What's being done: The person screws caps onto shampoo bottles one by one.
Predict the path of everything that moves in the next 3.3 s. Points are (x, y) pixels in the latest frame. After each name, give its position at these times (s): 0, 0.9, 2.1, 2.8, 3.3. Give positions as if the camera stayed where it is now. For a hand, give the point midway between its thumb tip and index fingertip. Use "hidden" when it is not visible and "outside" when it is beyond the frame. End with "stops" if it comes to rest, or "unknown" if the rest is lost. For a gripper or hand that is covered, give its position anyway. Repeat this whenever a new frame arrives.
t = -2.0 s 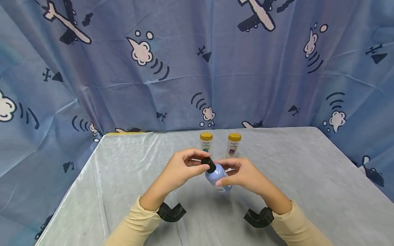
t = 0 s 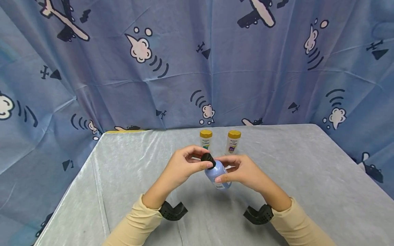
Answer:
light blue shampoo bottle: (217, 174) (217, 177) (197, 145) (180, 138) (178, 144)
black bottle cap: (208, 161) (209, 162) (190, 130) (176, 125) (176, 132)
left hand: (218, 159) (218, 161) (200, 128) (187, 124) (186, 130)
right hand: (220, 169) (220, 172) (226, 160) (229, 158) (230, 157)

